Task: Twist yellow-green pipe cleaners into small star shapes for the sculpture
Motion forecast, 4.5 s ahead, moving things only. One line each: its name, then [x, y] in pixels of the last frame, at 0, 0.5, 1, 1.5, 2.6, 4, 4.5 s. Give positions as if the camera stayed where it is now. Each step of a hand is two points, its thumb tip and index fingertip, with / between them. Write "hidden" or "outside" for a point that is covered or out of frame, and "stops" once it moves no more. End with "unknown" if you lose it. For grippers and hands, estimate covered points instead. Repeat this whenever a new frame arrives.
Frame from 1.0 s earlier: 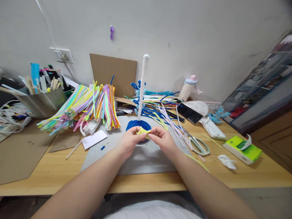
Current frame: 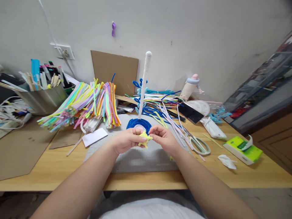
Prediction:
yellow-green pipe cleaner star with tail: [145, 139] [143, 132] [141, 131] [146, 138] [146, 132] [142, 138] [147, 137]
left hand: [147, 140]/[147, 139] [149, 133]/[145, 134] [146, 135]/[144, 136] [148, 138]/[147, 135] [149, 132]/[145, 130] [145, 143]/[143, 143] [149, 137]/[147, 136]
right hand: [149, 136]/[150, 135] [149, 132]/[150, 134] [149, 137]/[147, 137] [149, 134]/[148, 134] [151, 131]/[148, 130] [149, 143]/[147, 146] [150, 137]/[150, 137]

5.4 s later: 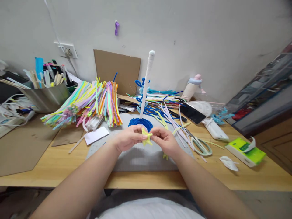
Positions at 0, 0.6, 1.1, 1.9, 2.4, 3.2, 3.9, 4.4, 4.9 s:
yellow-green pipe cleaner star with tail: [146, 137] [146, 131] [146, 131] [143, 127] [146, 137] [145, 136] [148, 129] [144, 128] [149, 135]
left hand: [148, 137]/[147, 135] [152, 132]/[149, 130] [146, 126]/[145, 127] [148, 128]/[144, 128] [149, 139]/[148, 138] [150, 138]/[146, 139] [147, 129]/[146, 128] [145, 125]/[143, 125] [149, 131]/[148, 132]
right hand: [150, 136]/[150, 135] [150, 130]/[150, 132] [151, 131]/[150, 130] [149, 132]/[148, 131] [151, 137]/[151, 136] [151, 135]/[150, 135] [149, 132]/[149, 130] [152, 131]/[151, 127] unknown

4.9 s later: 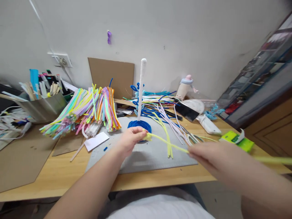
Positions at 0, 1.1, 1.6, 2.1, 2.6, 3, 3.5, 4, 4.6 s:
yellow-green pipe cleaner star with tail: [148, 136] [145, 133] [146, 132] [143, 130] [143, 133] [145, 133] [144, 133] [145, 134] [146, 132]

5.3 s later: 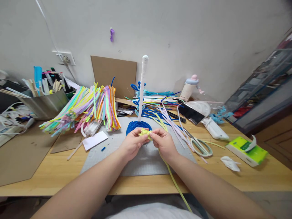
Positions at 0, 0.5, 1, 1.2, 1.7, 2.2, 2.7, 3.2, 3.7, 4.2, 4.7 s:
left hand: [149, 135]/[148, 131] [149, 136]/[148, 133] [148, 134]/[145, 132] [148, 138]/[146, 137] [147, 136]/[145, 134] [145, 132]/[143, 130] [147, 134]/[145, 134] [148, 136]/[145, 135] [147, 134]/[146, 134] [146, 133]/[144, 132] [143, 130]/[141, 129]
right hand: [150, 133]/[152, 136] [150, 133]/[152, 135] [148, 138]/[148, 140] [150, 139]/[148, 140] [149, 135]/[150, 136] [150, 134]/[150, 135] [148, 136]/[149, 138] [148, 139]/[147, 139] [149, 138]/[148, 138] [147, 136]/[147, 139] [149, 136]/[148, 134]

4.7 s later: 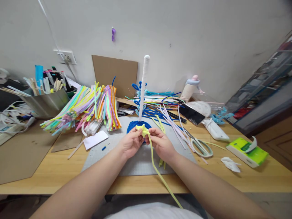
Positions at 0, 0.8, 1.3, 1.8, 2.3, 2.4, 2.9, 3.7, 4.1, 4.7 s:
yellow-green pipe cleaner star with tail: [144, 131] [148, 138] [147, 137] [147, 135] [146, 133] [146, 133] [146, 135] [145, 134] [144, 134] [142, 133]
left hand: [144, 129]/[142, 129] [152, 138]/[149, 135] [153, 141]/[150, 136] [151, 136]/[148, 132] [149, 134]/[148, 134] [149, 134]/[149, 134] [150, 136]/[148, 134] [149, 133]/[147, 133] stops

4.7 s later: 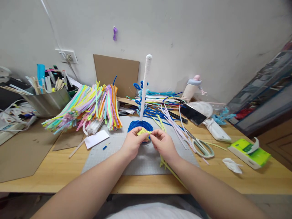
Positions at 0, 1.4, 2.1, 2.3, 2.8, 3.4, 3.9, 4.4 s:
yellow-green pipe cleaner star with tail: [143, 133] [143, 136] [146, 145] [148, 148] [148, 141] [146, 134] [147, 133] [148, 137]
left hand: [150, 134]/[147, 132] [150, 137]/[147, 137] [151, 149]/[149, 148] [152, 152]/[152, 150] [149, 140]/[150, 139] [150, 134]/[147, 135] [151, 134]/[149, 132] [153, 138]/[149, 134]
right hand: [149, 135]/[152, 136] [152, 138]/[148, 141] [152, 150]/[153, 150] [154, 152]/[156, 152] [152, 138]/[151, 136] [151, 135]/[152, 137] [151, 133]/[150, 134] [150, 134]/[150, 136]

